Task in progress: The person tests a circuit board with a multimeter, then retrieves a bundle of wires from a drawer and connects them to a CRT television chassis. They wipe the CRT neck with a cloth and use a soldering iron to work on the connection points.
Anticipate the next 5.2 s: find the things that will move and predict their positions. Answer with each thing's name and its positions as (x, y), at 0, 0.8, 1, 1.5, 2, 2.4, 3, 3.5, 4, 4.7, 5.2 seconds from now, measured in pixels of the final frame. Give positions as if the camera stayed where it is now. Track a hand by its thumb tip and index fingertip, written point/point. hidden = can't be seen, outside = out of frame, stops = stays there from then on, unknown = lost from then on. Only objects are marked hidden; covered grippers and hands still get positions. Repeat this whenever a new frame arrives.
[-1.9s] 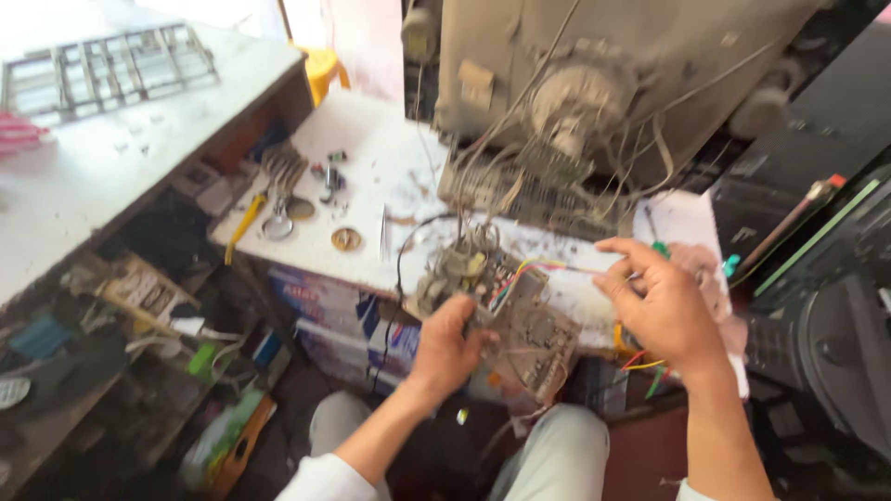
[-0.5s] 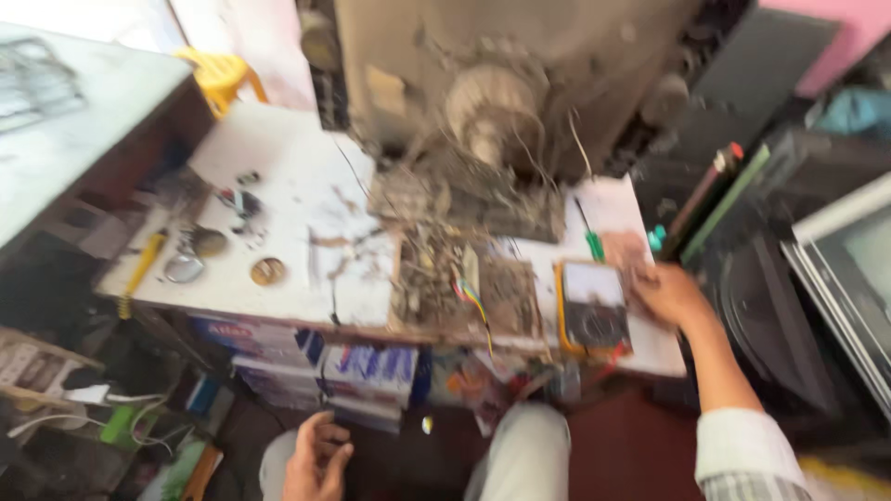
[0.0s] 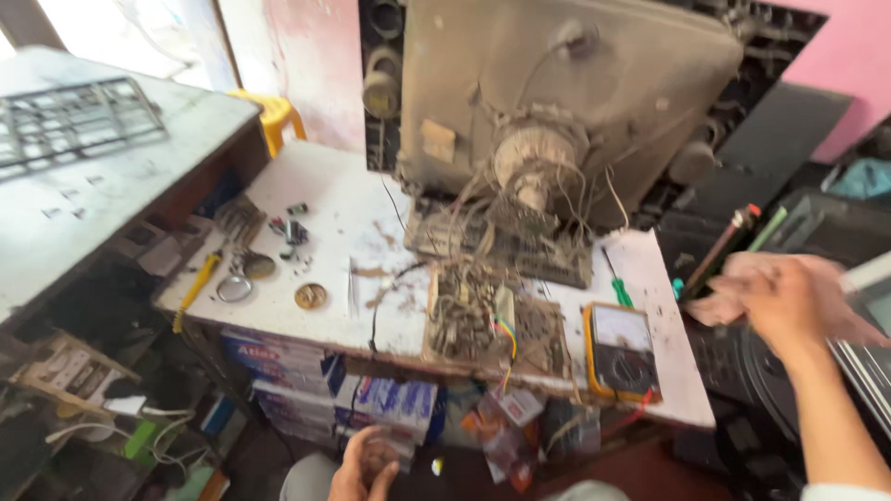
pinkish cloth rag: (773, 285) (703, 485) (630, 462) (665, 184) (654, 61) (600, 58) outside (589, 44) outside (610, 50) (618, 121)
left hand: (391, 466)/(377, 430) outside/(572, 439) (616, 446)/(616, 428) (434, 299)/(425, 261) (325, 301)/(308, 272) (350, 269)/(330, 230) (555, 96)/(545, 66) (500, 51)/(511, 16) outside (581, 70)/(581, 40) (484, 195)/(481, 166)
right hand: (774, 262)/(778, 260) (717, 496)/(685, 436) (643, 469)/(634, 406) (570, 143)/(567, 107) (604, 62)/(595, 61) (647, 22)/(631, 5) outside (654, 45)/(634, 35) outside (658, 10)/outside (616, 148)/(604, 133)

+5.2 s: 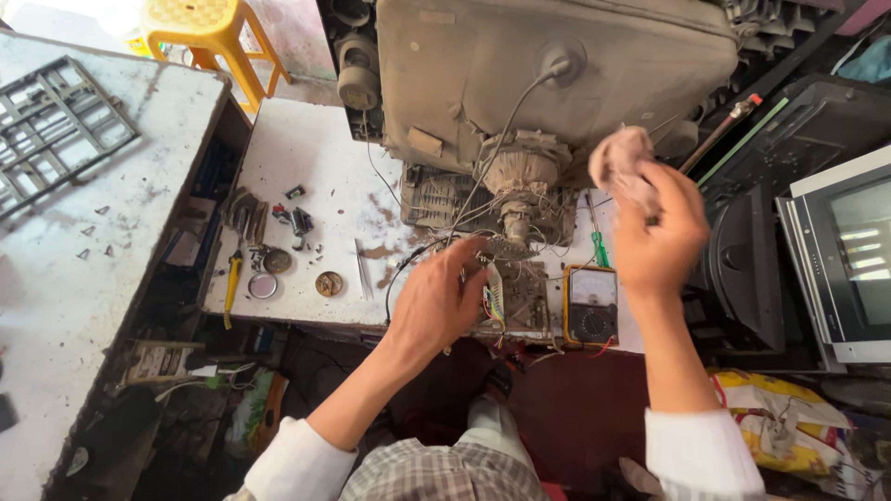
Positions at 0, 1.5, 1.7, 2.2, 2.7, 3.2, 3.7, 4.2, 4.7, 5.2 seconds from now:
pinkish cloth rag: (625, 164) (685, 94) (606, 125) (692, 171) (650, 175) (597, 179) (752, 190) (541, 188) (728, 307) (627, 448)
black cable with white connector: (397, 270) (397, 270) (397, 270) (397, 270) (397, 270) (397, 270) (397, 270) (451, 214) (424, 259) (399, 301)
left hand: (487, 275)/(484, 236) (448, 282)/(426, 235) (449, 284)/(429, 238) (455, 249)/(455, 220) (481, 189)/(480, 185) (464, 190)/(455, 186) (455, 192)/(451, 187) (464, 218)/(459, 213) (431, 258)/(430, 254) (417, 308)/(416, 308)
right hand: (617, 204)/(607, 190) (623, 174)/(622, 156) (587, 188)/(577, 176) (716, 200)/(722, 207) unknown

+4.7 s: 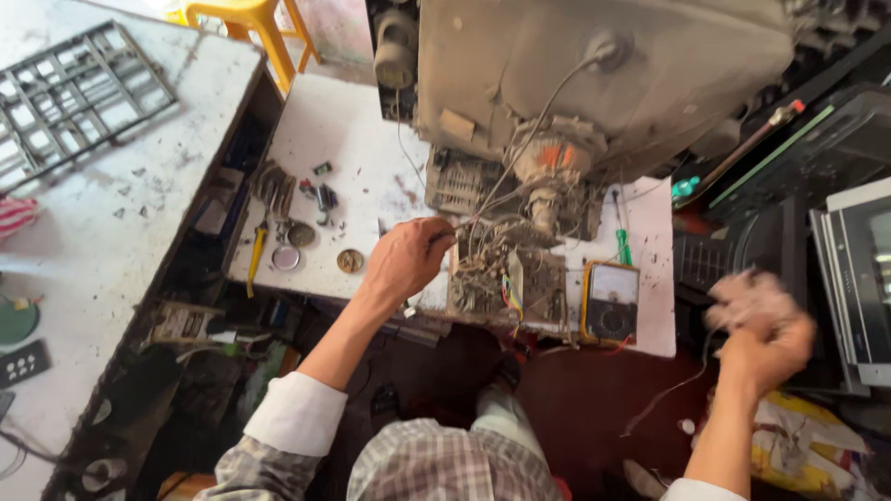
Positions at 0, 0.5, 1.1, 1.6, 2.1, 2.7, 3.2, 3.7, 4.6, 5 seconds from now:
pinkish cloth rag: (749, 302) (634, 441) (679, 361) (320, 294) (7, 104) (37, 143) stops
black cable with white connector: (445, 237) (418, 278) (408, 260) (408, 260) (408, 260) (408, 260) (408, 260) (408, 260) (425, 249) (407, 253)
thin dusty wire: hidden hidden hidden hidden hidden hidden hidden (435, 216) (564, 256) (579, 254)
left hand: (452, 236)/(451, 232) (435, 285)/(433, 286) (461, 328)/(472, 290) (328, 316)/(336, 289) (78, 138)/(70, 133) (268, 209)/(268, 195) (471, 265)/(464, 254) (415, 212)/(419, 220) (451, 256)/(448, 259) (415, 245)/(427, 249)
right hand: (770, 315)/(771, 308) (640, 430)/(636, 423) (673, 376)/(686, 361) (370, 360)/(355, 308) (445, 368)/(440, 348) (529, 349)/(529, 337) (527, 343)/(526, 331) (552, 352)/(551, 340) (538, 234)/(550, 211) (598, 234)/(589, 235)

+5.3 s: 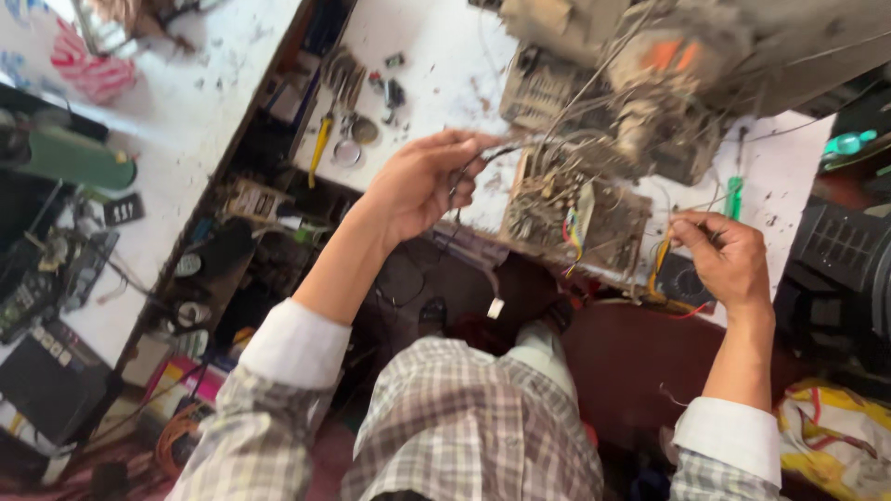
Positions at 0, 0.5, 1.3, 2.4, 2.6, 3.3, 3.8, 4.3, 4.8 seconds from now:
yellow soldering iron: (322, 138) (322, 138) (322, 138) (322, 138) (322, 138) (339, 134) (352, 175) (417, 207) (422, 200)
black cable with white connector: (466, 164) (485, 152) (505, 159) (476, 176) stops
thin dusty wire: (689, 212) (678, 244) (720, 210) hidden hidden hidden hidden hidden hidden
left hand: (470, 142)/(491, 139) (480, 137)/(494, 136) (530, 168)/(523, 161) (542, 183)/(549, 171) (436, 185)/(439, 165) (335, 177)/(334, 163) (350, 224)/(337, 217) (369, 287)/(366, 279) (365, 298)/(363, 292)
right hand: (680, 222)/(677, 214) (674, 252)/(673, 245) (765, 235)/(766, 213) (590, 257)/(585, 251) (563, 254)/(564, 250) unknown

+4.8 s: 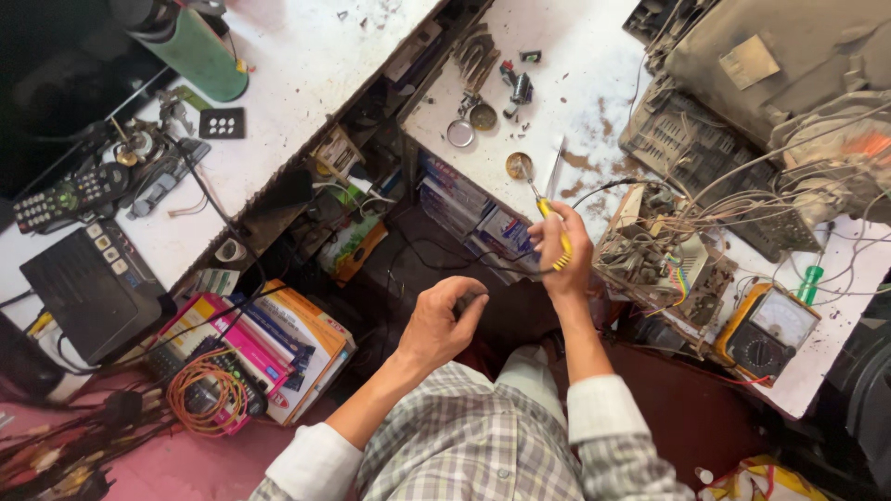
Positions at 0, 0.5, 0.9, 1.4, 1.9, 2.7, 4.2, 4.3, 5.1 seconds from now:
yellow soldering iron: (548, 216) (811, 380) outside outside outside outside outside outside outside
thin dusty wire: hidden hidden (852, 243) (863, 207) (871, 208) (878, 207) (867, 201) (873, 200) (844, 203)
left hand: (483, 300)/(481, 293) (598, 252)/(597, 243) (827, 241)/(831, 219) (858, 214)/(846, 203) (872, 213)/(862, 202) (882, 214)/(867, 206) (865, 206)/(844, 210) (868, 201)/(851, 203) (855, 211)/(834, 198)
right hand: (553, 215)/(548, 205) (822, 383)/(787, 373) outside outside outside outside outside outside outside

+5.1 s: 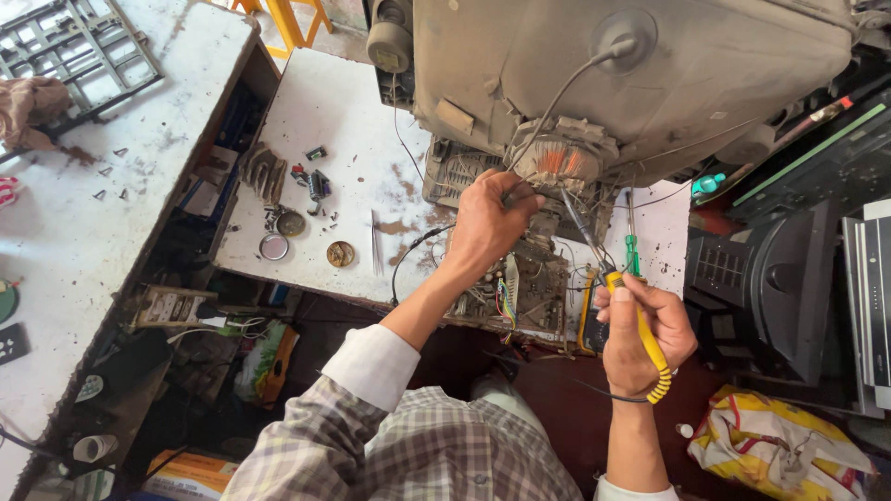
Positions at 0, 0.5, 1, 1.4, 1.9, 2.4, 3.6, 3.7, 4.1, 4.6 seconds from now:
yellow soldering iron: (617, 285) (595, 278) (600, 276) (590, 276) (585, 275) (582, 277) (649, 323) (650, 326) (648, 344) (681, 324)
thin dusty wire: (532, 195) (528, 187) (523, 179) (531, 193) (532, 190) (530, 192) (439, 186) (425, 192) (460, 210) hidden
left hand: (540, 199)/(525, 193) (530, 192)/(520, 195) (517, 180)/(526, 193) (532, 199)/(529, 202) (532, 196)/(525, 202) (532, 197)/(525, 201) (444, 174)/(446, 180) (428, 182)/(432, 190) (460, 194)/(463, 200) (600, 215)/(556, 219)
right hand: (623, 292)/(627, 281) (596, 284)/(606, 270) (597, 282)/(608, 270) (587, 281)/(599, 269) (582, 280)/(592, 268) (577, 282)/(586, 271) (648, 338)/(664, 327) (650, 340)/(664, 330) (650, 355)/(669, 343) (685, 335)/(699, 323)

